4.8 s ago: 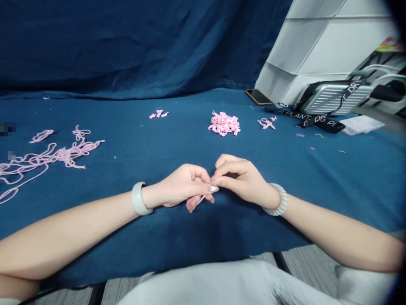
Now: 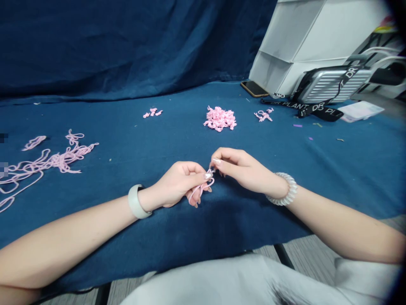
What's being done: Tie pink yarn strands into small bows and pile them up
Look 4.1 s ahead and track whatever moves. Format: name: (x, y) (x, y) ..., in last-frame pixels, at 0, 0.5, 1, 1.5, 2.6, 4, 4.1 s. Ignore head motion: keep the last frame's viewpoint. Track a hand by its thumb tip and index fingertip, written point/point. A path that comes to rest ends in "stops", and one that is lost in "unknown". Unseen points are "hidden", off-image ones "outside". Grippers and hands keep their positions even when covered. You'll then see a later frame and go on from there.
right hand: (213, 162)/(216, 170) (209, 178)/(215, 185) (208, 171)/(215, 177) (209, 168)/(210, 171) (206, 166)/(210, 174) (210, 170)/(208, 171) (210, 169)/(209, 172)

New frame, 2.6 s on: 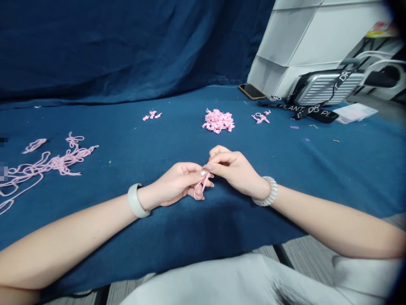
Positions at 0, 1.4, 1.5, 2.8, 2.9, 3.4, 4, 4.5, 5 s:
short pink yarn strand: (204, 181) (204, 185) (204, 185) (203, 183) (202, 185) (204, 180) (204, 186) (206, 180) (202, 189)
left hand: (210, 172)/(211, 182) (213, 179)/(208, 187) (213, 179)/(208, 187) (211, 180)/(210, 186) (211, 179)/(210, 185) (212, 179)/(210, 184) (214, 181)/(210, 190) (212, 179)/(210, 185) (213, 182)/(210, 191)
right hand: (204, 167)/(208, 174) (208, 171)/(206, 171) (208, 170)/(207, 173) (207, 170)/(201, 169) (205, 171)/(202, 173) (210, 157)/(212, 168) (205, 172)/(215, 185) (208, 160)/(222, 177) (205, 177)/(213, 185)

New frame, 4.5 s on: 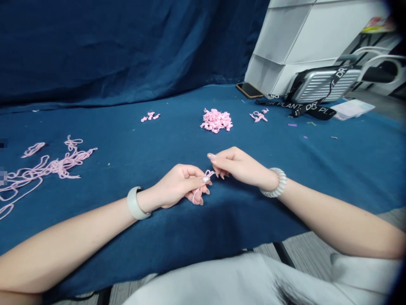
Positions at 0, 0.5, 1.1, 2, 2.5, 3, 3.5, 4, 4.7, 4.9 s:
short pink yarn strand: (205, 180) (201, 190) (205, 184) (206, 182) (203, 190) (209, 184) (210, 171) (209, 168) (206, 178) (203, 174)
left hand: (211, 179)/(209, 185) (212, 182)/(209, 191) (212, 181)/(207, 192) (214, 181)/(207, 190) (214, 183)/(211, 190) (214, 190)/(210, 191) (206, 180)/(205, 186) (199, 178)/(201, 182) (205, 197)/(207, 200) (202, 178)/(204, 181)
right hand: (206, 160)/(221, 177) (203, 177)/(212, 185) (202, 169)/(218, 185) (204, 164)/(214, 189) (201, 176)/(215, 186) (205, 174)/(215, 184) (211, 160)/(223, 175) (212, 154)/(223, 169) (201, 175)/(212, 180) (202, 173)/(211, 180)

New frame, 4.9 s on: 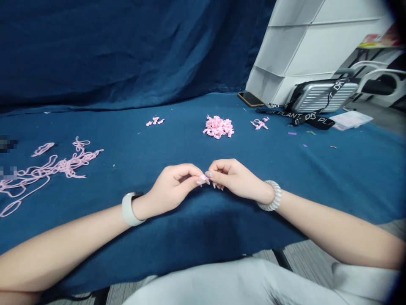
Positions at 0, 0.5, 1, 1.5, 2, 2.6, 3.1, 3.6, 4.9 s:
short pink yarn strand: (205, 178) (204, 167) (198, 167) (200, 173) (199, 170) (206, 180) (207, 182) (208, 184) (206, 181)
left hand: (204, 181)/(206, 185) (202, 174)/(203, 173) (198, 167)/(193, 164) (199, 169)/(202, 167) (202, 170)/(197, 167) (209, 178)/(206, 179) (212, 183)/(208, 182) (214, 186)/(210, 184) (209, 176)/(203, 179)
right hand: (204, 177)/(212, 183) (201, 175)/(209, 183) (201, 174)/(208, 183) (204, 171)/(210, 181) (207, 168)/(211, 177) (210, 171)/(212, 179) (209, 175)/(212, 181) (209, 178)/(210, 183) (205, 175)/(213, 184)

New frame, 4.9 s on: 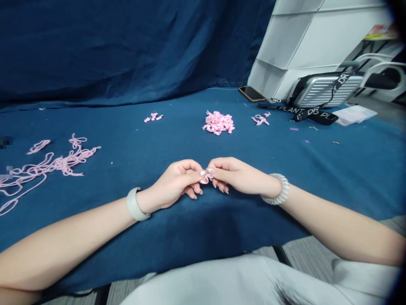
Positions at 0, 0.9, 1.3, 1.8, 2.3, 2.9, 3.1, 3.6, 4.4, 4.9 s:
short pink yarn strand: (206, 178) (203, 172) (202, 173) (205, 177) (206, 183) (207, 191) (207, 191) (207, 177) stops
left hand: (208, 173)/(202, 176) (206, 167)/(201, 170) (204, 168)/(199, 173) (207, 171)/(202, 176) (212, 177)/(205, 182) (204, 173)/(200, 175) (202, 170)/(202, 174) (195, 172)/(197, 170) (207, 181)/(207, 179) (206, 181)/(205, 176)
right hand: (205, 173)/(213, 181) (207, 176)/(209, 181) (209, 176)/(210, 176) (208, 176)/(208, 178) (212, 183)/(209, 187) (215, 192)/(214, 198) (214, 191)/(213, 197) (211, 177)/(213, 183) (208, 178)/(210, 184) (208, 178)/(209, 184)

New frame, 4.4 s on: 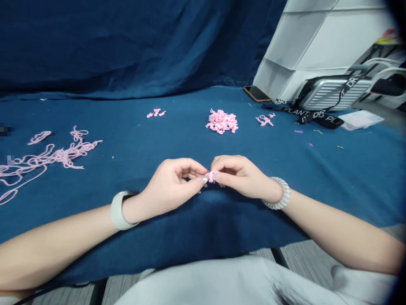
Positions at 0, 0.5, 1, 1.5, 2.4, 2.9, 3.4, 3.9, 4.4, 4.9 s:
short pink yarn strand: (211, 176) (210, 177) (210, 174) (209, 172) (210, 169) (207, 169) (207, 169) (205, 171) (205, 170) (209, 170)
left hand: (210, 179)/(209, 178) (208, 180)/(207, 175) (210, 180)/(208, 183) (207, 177)/(206, 179) (206, 175)/(205, 177) (213, 177)/(208, 168) (209, 168)/(207, 173) (206, 168)/(203, 177) (200, 161)/(203, 171) (209, 170)/(206, 176)
right hand: (211, 177)/(212, 183) (211, 176)/(211, 183) (209, 176)/(213, 180) (211, 177)/(210, 174) (216, 163)/(218, 172) (213, 163)/(217, 174) (210, 166)/(215, 177) (207, 168)/(211, 178) (210, 168)/(214, 177) (209, 169)/(215, 180)

